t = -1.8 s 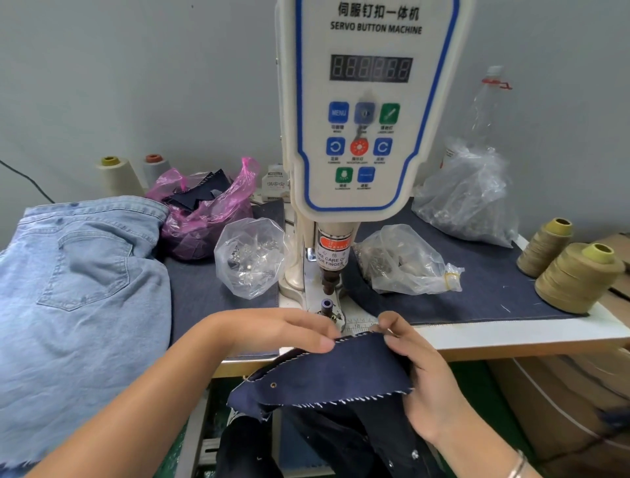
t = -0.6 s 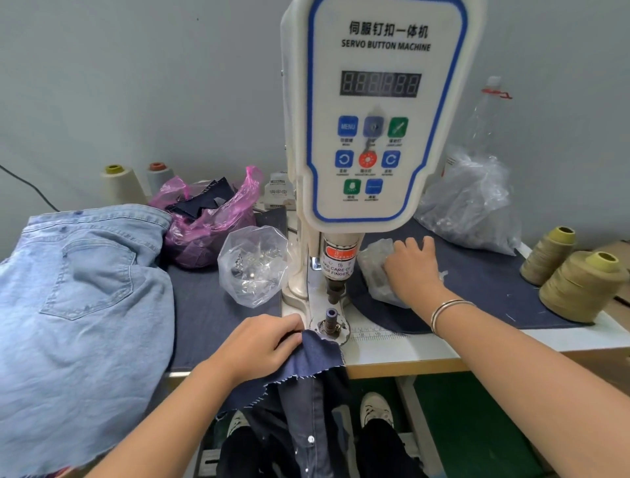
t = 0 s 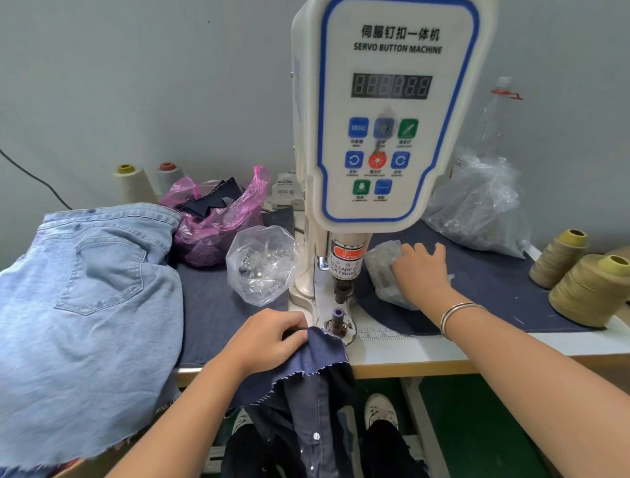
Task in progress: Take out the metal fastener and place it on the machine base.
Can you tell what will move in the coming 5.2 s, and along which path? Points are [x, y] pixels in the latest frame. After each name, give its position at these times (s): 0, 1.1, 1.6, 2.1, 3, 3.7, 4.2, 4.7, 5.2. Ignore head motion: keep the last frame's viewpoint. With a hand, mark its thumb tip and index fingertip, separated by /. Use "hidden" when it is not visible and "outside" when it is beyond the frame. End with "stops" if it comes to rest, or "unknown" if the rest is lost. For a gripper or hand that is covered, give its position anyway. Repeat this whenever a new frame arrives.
black denim shorts with navy trim: [300, 404] [300, 404] [301, 403] [302, 404] [301, 406] [286, 419] [285, 408] [283, 414] [276, 411]
small metal eyelet: hidden hidden [356, 302] [344, 304] [343, 304] hidden hidden hidden hidden
left hand: [306, 333]/[297, 340] [305, 333]/[294, 341] [304, 332]/[294, 340] [305, 332]/[294, 340] [305, 332]/[294, 341] [293, 335]/[293, 320] [289, 335]/[295, 328] [276, 337]/[278, 328] [271, 332]/[267, 303]
right hand: [406, 276]/[398, 267] [406, 266]/[414, 275] [352, 306]/[353, 308] [340, 308]/[340, 315] [340, 307]/[335, 310] [278, 319]/[258, 308] [251, 274]/[248, 262] [248, 270]/[243, 261] [248, 270]/[243, 249]

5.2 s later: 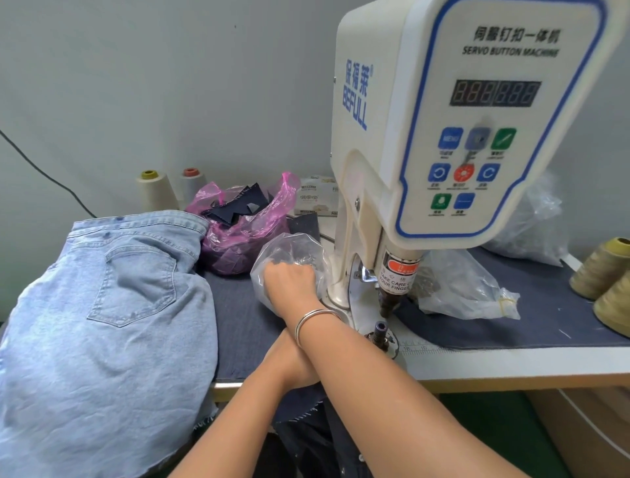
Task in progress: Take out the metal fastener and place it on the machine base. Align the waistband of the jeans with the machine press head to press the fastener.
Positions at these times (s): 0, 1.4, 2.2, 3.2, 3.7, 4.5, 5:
black denim shorts with navy trim: [310, 426] [315, 424] [313, 426] [321, 420] [338, 415] [340, 418] [339, 423]
small silver fastener washer: hidden hidden hidden [271, 281] [346, 302] [447, 330] [399, 322]
left hand: [302, 342]/[297, 312] [301, 345]/[296, 332] [308, 351]/[300, 342] [329, 339]/[321, 322] [344, 345]/[334, 356] stops
right hand: [279, 279]/[272, 257] [280, 288]/[271, 274] [281, 280]/[280, 269] [275, 280]/[266, 281] [455, 325]/[445, 317] [447, 322]/[445, 325] [396, 318]/[396, 324]

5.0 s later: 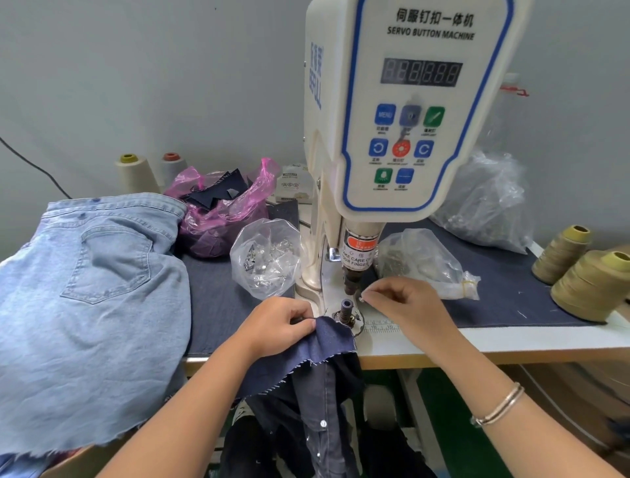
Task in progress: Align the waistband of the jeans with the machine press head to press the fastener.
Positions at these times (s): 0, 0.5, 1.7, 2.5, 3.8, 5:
black denim shorts with navy trim: [305, 394] [305, 393] [311, 400] [340, 393] [311, 370] [311, 376]
small silver fastener washer: [361, 299] [348, 300] [348, 303] [348, 303] hidden hidden
left hand: [312, 322]/[301, 331] [314, 322]/[303, 330] [333, 347]/[315, 357] [328, 365]/[329, 359] [288, 310]/[276, 319] [287, 309]/[287, 309]
right hand: [360, 296]/[359, 301] [348, 297]/[354, 302] [330, 345]/[320, 323] [398, 307]/[382, 317] [364, 290]/[360, 290] [365, 290]/[361, 288]

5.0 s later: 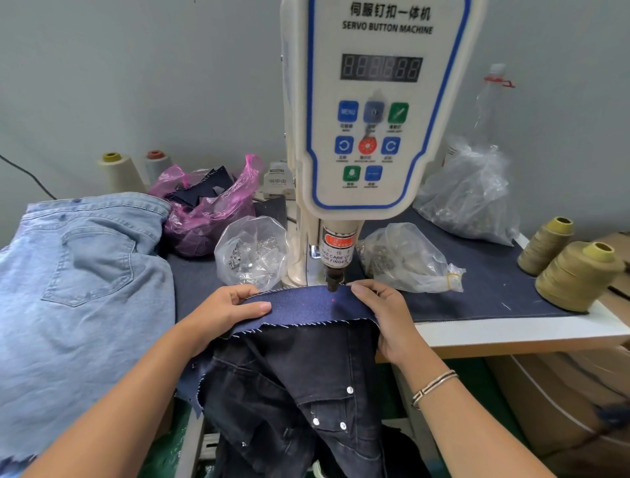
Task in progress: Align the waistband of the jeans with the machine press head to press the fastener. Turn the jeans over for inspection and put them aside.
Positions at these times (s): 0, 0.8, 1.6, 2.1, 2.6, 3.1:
black denim shorts with navy trim: [295, 373] [294, 372] [293, 370] [300, 382] [302, 390] [279, 357]
small metal eyelet: hidden hidden [331, 300] [328, 323] hidden hidden
left hand: [270, 307]/[271, 307] [270, 307]/[270, 308] [271, 308]/[270, 309] [272, 335]/[256, 332] [306, 321]/[328, 314] [259, 250]/[280, 246]
right hand: [349, 287]/[345, 285] [349, 286]/[345, 285] [350, 287]/[345, 285] [356, 301]/[357, 294] [348, 305]/[327, 289] [354, 392]/[344, 346]

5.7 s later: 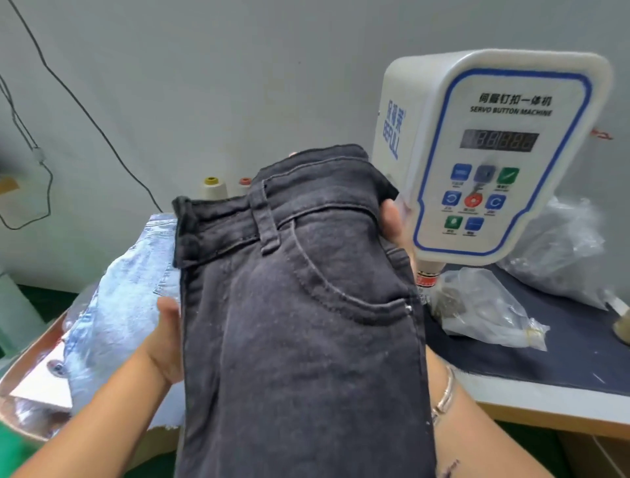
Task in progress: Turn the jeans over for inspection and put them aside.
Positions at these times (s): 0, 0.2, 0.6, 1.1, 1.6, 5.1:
black denim shorts with navy trim: hidden [292, 342] [246, 348] [176, 263] [189, 307] [81, 298]

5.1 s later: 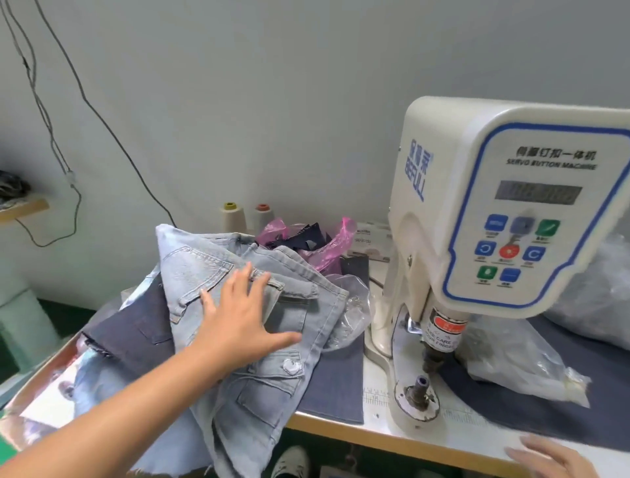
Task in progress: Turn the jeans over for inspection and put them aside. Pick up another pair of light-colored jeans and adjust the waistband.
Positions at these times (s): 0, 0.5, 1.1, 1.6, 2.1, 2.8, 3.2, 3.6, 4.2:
light grey-blue denim skort: [251, 340] [213, 313] [230, 345] [211, 340] [214, 348] [210, 344] stops
left hand: [300, 330]/[266, 269] [131, 202]/[147, 187] [166, 289]/[156, 271] [275, 435]/[263, 322] [308, 340]/[312, 313] [260, 329]/[270, 325] [280, 310]/[289, 302] [287, 319]/[297, 316] [281, 318]/[292, 321]
right hand: [479, 418]/[445, 400] [289, 358]/[285, 302] [299, 337]/[277, 335] [272, 355]/[257, 331] [341, 326]/[333, 322] [325, 313]/[326, 309] [338, 309]/[333, 296] [337, 314]/[332, 309] [336, 312]/[332, 303]

